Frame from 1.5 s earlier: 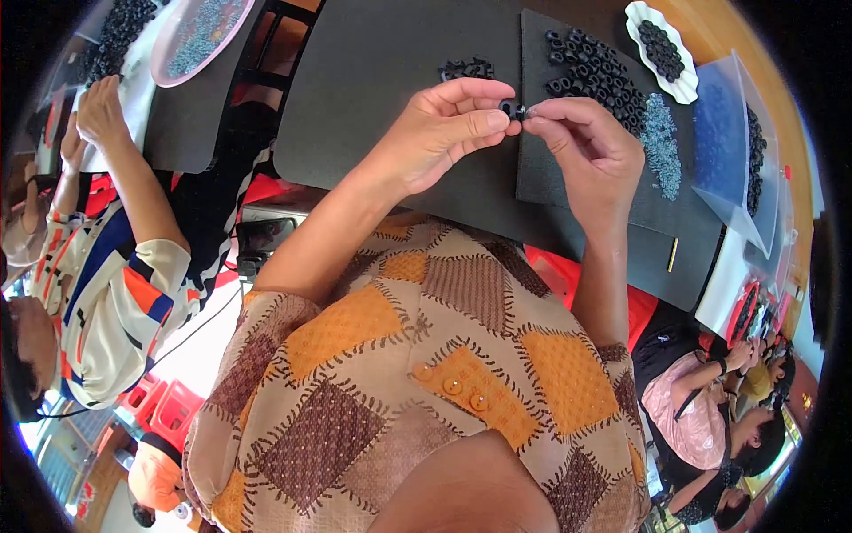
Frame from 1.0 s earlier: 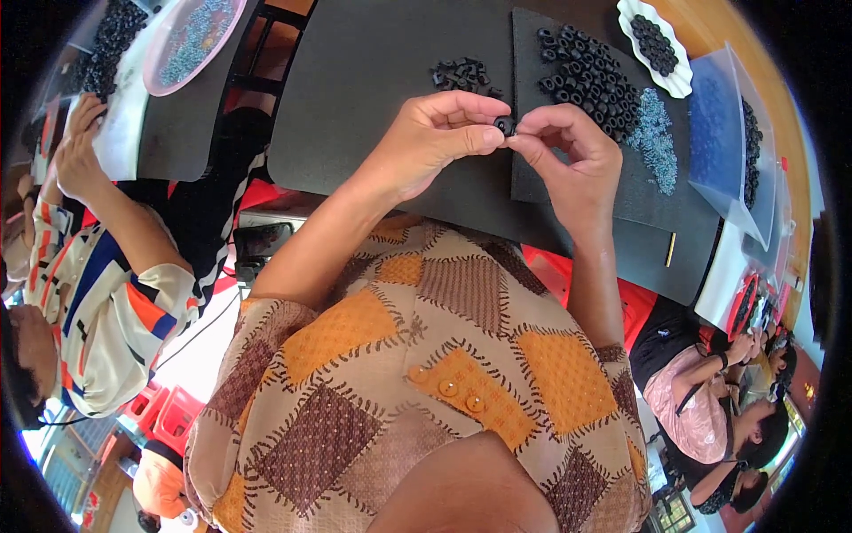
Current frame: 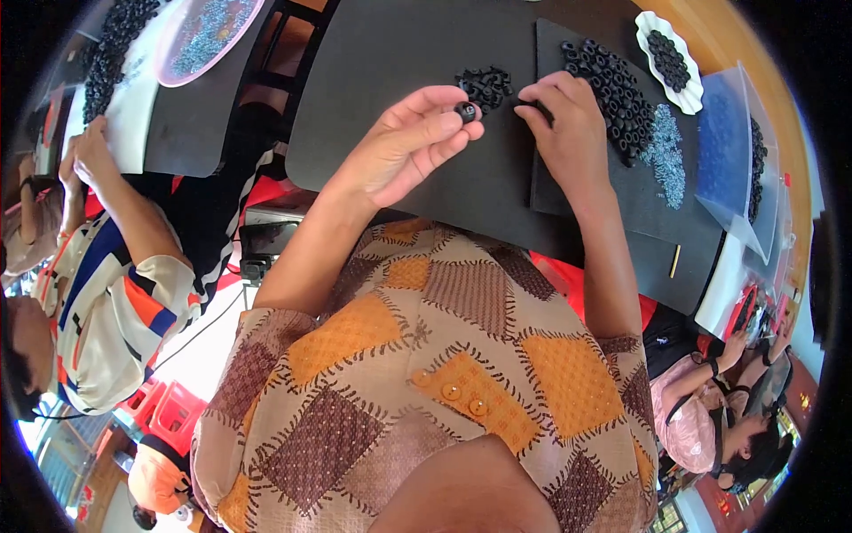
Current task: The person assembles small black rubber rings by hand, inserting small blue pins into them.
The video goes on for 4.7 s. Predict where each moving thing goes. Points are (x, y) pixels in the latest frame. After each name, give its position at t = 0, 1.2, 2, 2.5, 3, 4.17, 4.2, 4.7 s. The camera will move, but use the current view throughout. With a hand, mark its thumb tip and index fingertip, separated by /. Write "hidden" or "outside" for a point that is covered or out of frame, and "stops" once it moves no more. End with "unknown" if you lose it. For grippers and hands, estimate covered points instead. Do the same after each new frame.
black rubber ring: (466, 112) (499, 124) (510, 139) (507, 134) (504, 130) (450, 156) stops
small black cap: (516, 103) (553, 130) (527, 140) (523, 140) (525, 141) hidden hidden hidden
small blue pin: (470, 109) (507, 123) hidden hidden hidden hidden hidden hidden
left hand: (442, 120)/(459, 95) (485, 135)/(496, 108) (505, 156)/(514, 125) (498, 142)/(503, 121) (489, 136)/(500, 113) (448, 164)/(456, 132) (449, 163)/(455, 131) (455, 161)/(456, 139)
right hand: (524, 110)/(528, 96) (549, 138)/(551, 118) (527, 150)/(534, 138) (526, 149)/(532, 142) (526, 151)/(533, 140) (458, 161)/(462, 146) (457, 161)/(461, 147) (463, 153)/(465, 148)

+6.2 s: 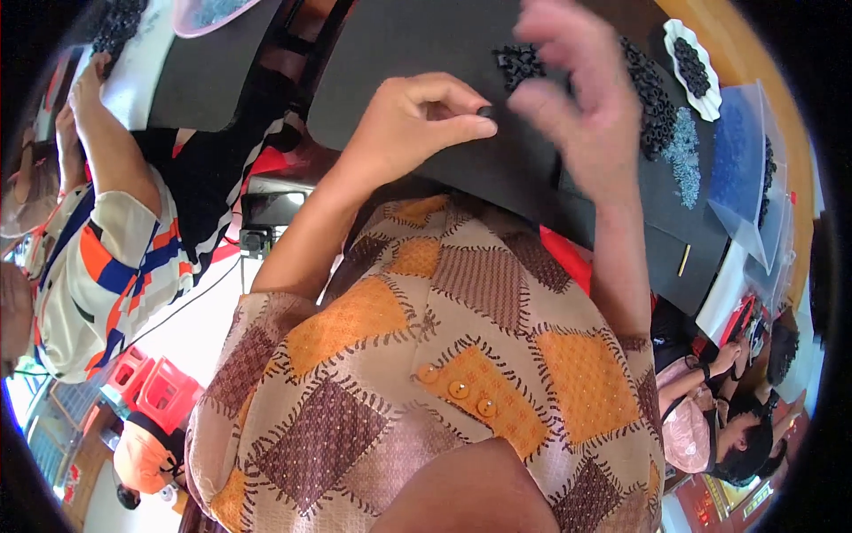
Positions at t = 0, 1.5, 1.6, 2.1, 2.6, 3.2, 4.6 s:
left hand: (483, 129)/(478, 116) (464, 70)/(475, 41) (446, 61)/(452, 14) (433, 25)/outside unknown
right hand: (519, 95)/(525, 27) (637, 156)/(650, 148) (630, 148)/(644, 140) (619, 135)/(625, 124) (616, 139)/(627, 124) (612, 138)/(623, 123) (555, 27)/outside

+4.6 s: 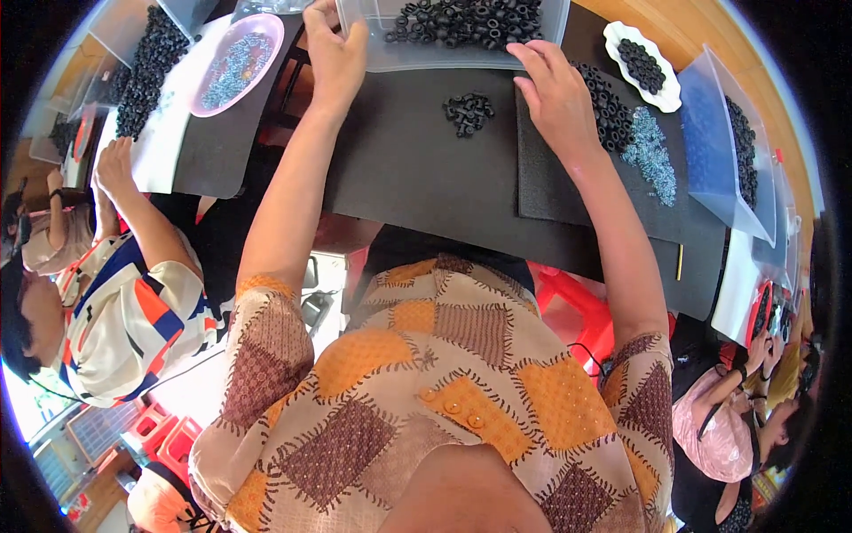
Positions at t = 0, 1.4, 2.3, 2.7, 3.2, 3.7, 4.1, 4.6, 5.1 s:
black rubber ring: hidden hidden (460, 144) (460, 144) (471, 148) (481, 153) (535, 172) (505, 153) (459, 158)
left hand: (358, 21)/(344, 3) (366, 62)/(339, 23) (386, 120)/(331, 84) (396, 131)/(402, 101) (420, 139)/(429, 127) (478, 161)/(485, 143) (537, 182)/(550, 170) (519, 167)/(521, 149) (463, 158)/(473, 146)
right hand: (519, 80)/(513, 54) (541, 64)/(535, 53) (581, 131)/(579, 117) (558, 175)/(560, 167) (462, 163)/(458, 144) (570, 156)/(565, 142) (638, 195)/(643, 187) (642, 191)/(645, 188) (590, 168)/(595, 161)

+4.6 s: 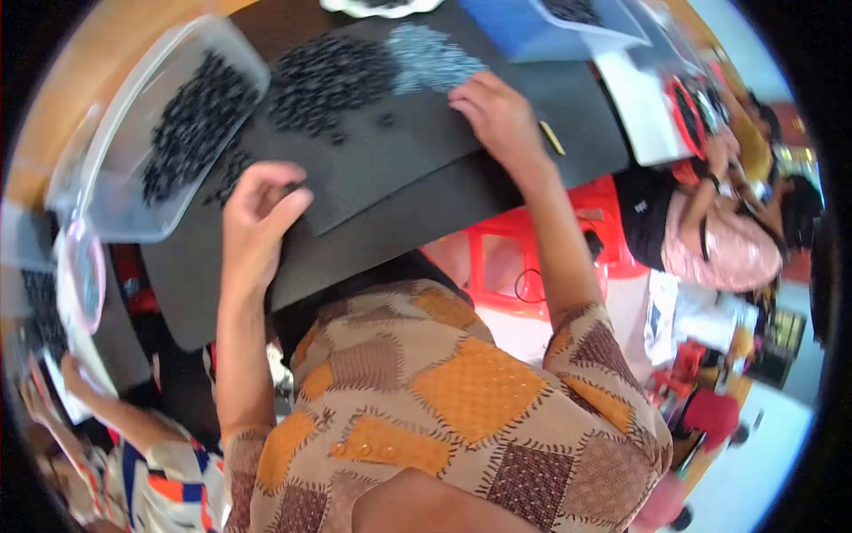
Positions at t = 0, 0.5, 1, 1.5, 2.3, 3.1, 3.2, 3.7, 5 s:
black rubber ring: (292, 188) (264, 223) (245, 225) (249, 225) (256, 226) (270, 229) (271, 230) (250, 232) (273, 220)
small blue pin: hidden hidden hidden hidden (270, 203) (251, 236) (252, 240) (237, 238) (265, 224)
left hand: (302, 194)/(293, 178) (258, 226)/(259, 209) (237, 231)/(240, 214) (246, 239)/(256, 226) (253, 247)/(239, 216) (261, 253)/(250, 225) (262, 255)/(253, 228) (234, 260)/(229, 228) (266, 247)/(252, 221)
right hand: (457, 103)/(459, 98) (369, 135)/(366, 125) (365, 133)/(365, 127) (374, 136)/(370, 131) (279, 205)/(272, 196) (262, 235)/(250, 233) (262, 240)/(251, 237) (269, 156)/(257, 147) (280, 216)/(268, 201)

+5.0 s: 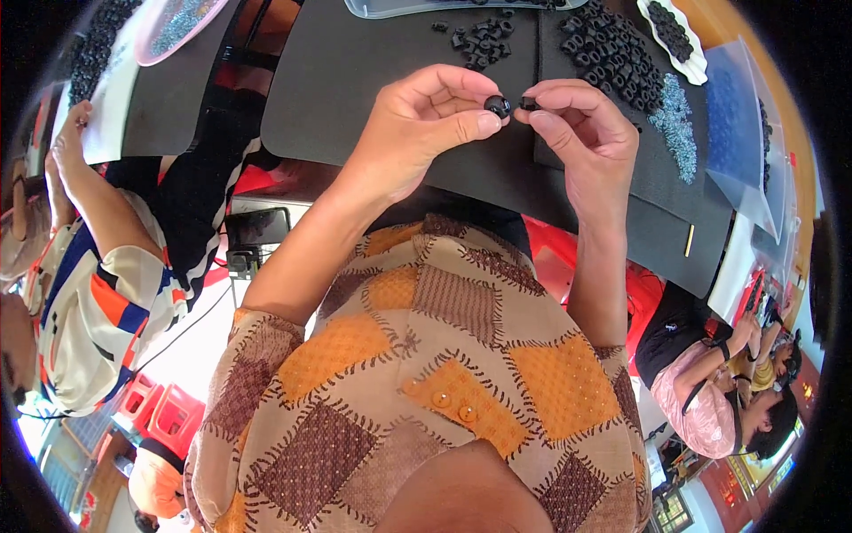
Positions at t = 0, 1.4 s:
black rubber ring: (497, 107) (463, 115)
small black cap: (528, 103) (476, 115)
left hand: (487, 125)/(490, 91) (457, 127)/(464, 102)
right hand: (531, 116)/(536, 95) (478, 127)/(480, 109)

